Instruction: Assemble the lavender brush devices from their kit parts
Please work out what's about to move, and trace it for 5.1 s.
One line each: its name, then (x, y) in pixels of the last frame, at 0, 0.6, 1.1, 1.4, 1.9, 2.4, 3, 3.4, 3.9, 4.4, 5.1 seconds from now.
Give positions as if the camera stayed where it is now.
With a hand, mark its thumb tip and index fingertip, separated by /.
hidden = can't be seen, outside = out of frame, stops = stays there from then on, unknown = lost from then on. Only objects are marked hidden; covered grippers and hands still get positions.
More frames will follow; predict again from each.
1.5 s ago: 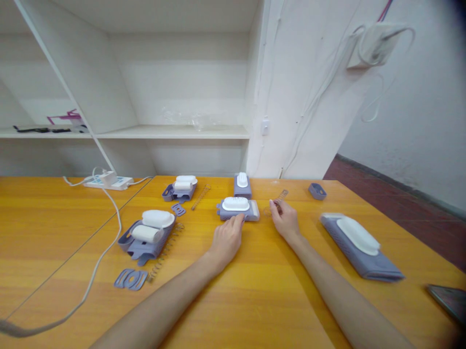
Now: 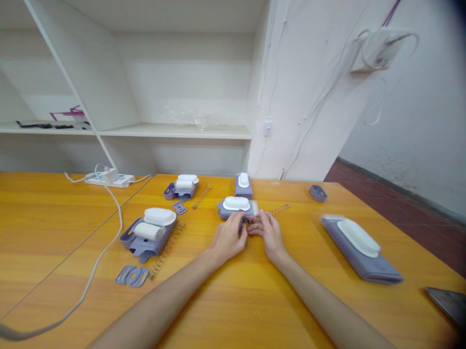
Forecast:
right hand: (262, 212)/(259, 217) (261, 211)/(258, 215) (252, 217)/(252, 216) (249, 218)/(251, 217) stops

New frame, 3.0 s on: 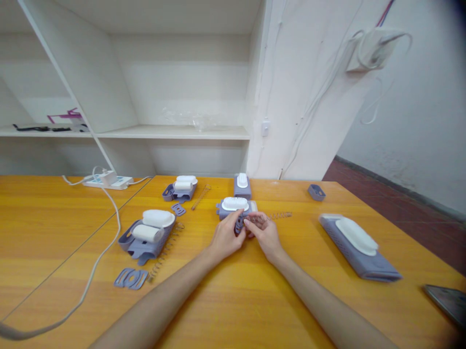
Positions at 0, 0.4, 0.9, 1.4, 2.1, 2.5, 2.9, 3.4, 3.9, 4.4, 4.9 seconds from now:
metal coil spring: (267, 217) (267, 218) (267, 219) (268, 222) (268, 222) (267, 224) (266, 227) (268, 226) (268, 227) (267, 225) (266, 222)

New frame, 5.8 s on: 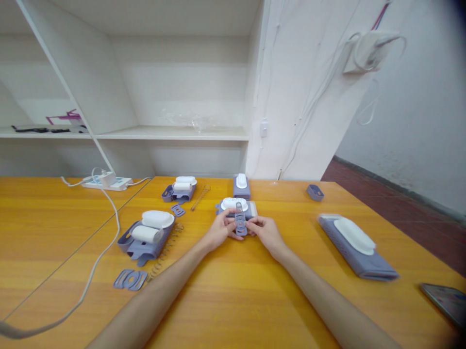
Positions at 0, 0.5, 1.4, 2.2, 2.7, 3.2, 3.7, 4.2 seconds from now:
metal coil spring: (239, 209) (241, 218) (243, 215) (257, 203) (249, 199) (247, 198) (253, 203) (280, 201)
slotted lavender plate: (241, 225) (242, 226) (242, 226) (244, 225) (241, 222) (240, 222) (242, 227) (291, 184)
lavender end cap: (315, 192) (315, 192) (315, 192) (315, 192) (315, 192) (286, 213) (260, 233) (261, 232)
left hand: (242, 223)/(240, 213) (242, 225)/(241, 215) (241, 224)/(242, 213) (242, 225)/(242, 214) (240, 223)/(239, 213) (239, 222)/(238, 212) (243, 225)/(242, 216) (260, 251)/(257, 230)
right hand: (245, 222)/(247, 226) (246, 224)/(248, 226) (246, 223)/(245, 226) (252, 215)/(251, 221) (291, 192)/(295, 190) unknown

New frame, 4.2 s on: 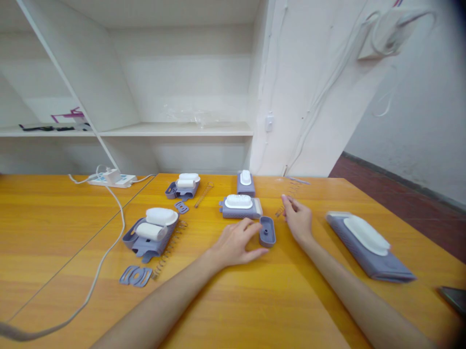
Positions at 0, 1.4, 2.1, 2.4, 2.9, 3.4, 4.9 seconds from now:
metal coil spring: (287, 199) (288, 206) (284, 202) (284, 200) (270, 202) (259, 211) (259, 210)
slotted lavender plate: (299, 180) (309, 198) (299, 188) (296, 183) (277, 184) (263, 198) (262, 198)
lavender end cap: (267, 231) (256, 226) stops
left hand: (266, 250)/(263, 229) (256, 235)/(255, 220) (256, 234)/(254, 219) stops
right hand: (285, 198)/(282, 199) (278, 206)/(280, 204) (277, 205)/(279, 201) (277, 204)/(279, 197) (265, 210)/(264, 202) (257, 220)/(257, 212) (255, 222)/(255, 216)

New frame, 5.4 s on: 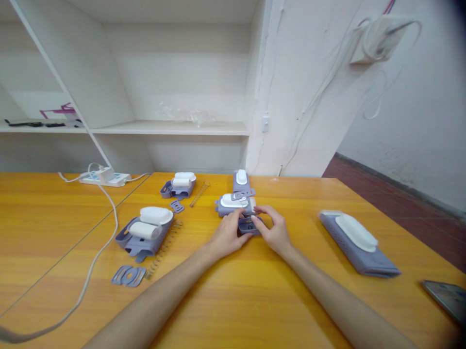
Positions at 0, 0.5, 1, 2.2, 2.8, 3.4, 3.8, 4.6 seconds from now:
metal coil spring: (246, 208) (262, 204) (244, 201) hidden (236, 202) (241, 210) (228, 195) (231, 196)
slotted lavender plate: (243, 194) (276, 193) (263, 189) hidden (253, 197) (257, 216) (241, 187) (245, 188)
lavender end cap: (248, 226) (245, 219) (226, 212) hidden (217, 208) (223, 210) (212, 204) (213, 204)
lavender brush body with white bristle pad: (236, 206) (236, 206) (236, 206) (242, 211) (247, 208) (249, 209) (265, 201) (268, 201)
left hand: (251, 235)/(248, 214) (247, 226)/(241, 207) (221, 206)/(219, 199) unknown
right hand: (256, 218)/(255, 210) (263, 209)/(258, 202) (261, 212)/(257, 204) (251, 224)/(256, 202) (256, 217)/(266, 195) (265, 207)/(269, 196) (280, 203)/(280, 197) (284, 202)/(282, 198)

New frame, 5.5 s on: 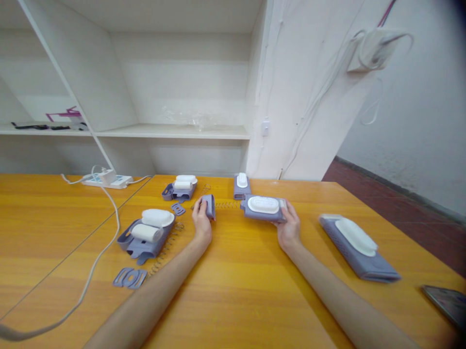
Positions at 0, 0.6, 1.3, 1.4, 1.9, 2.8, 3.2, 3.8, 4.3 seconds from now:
metal coil spring: (228, 206) (228, 207) (234, 210) (234, 213) (232, 210) (234, 214) hidden hidden hidden
lavender end cap: (209, 207) (210, 207) (222, 210) (224, 211) (221, 210) (227, 213) (225, 212) stops
lavender brush body with white bristle pad: (264, 208) (263, 209) (262, 210) (260, 211) (261, 211) (256, 212) (250, 214) stops
left hand: (206, 201)/(205, 197) (205, 201)/(207, 199) (221, 203)/(222, 199) (223, 204)/(223, 199) (218, 202)/(219, 199) (228, 206)/(227, 198) stops
right hand: (283, 207)/(285, 199) (282, 207)/(283, 199) (281, 206)/(281, 199) (280, 207)/(280, 200) (280, 207)/(280, 199) (276, 208)/(276, 198) (268, 210)/(270, 198) (265, 211)/(265, 202) (264, 213)/(264, 202)

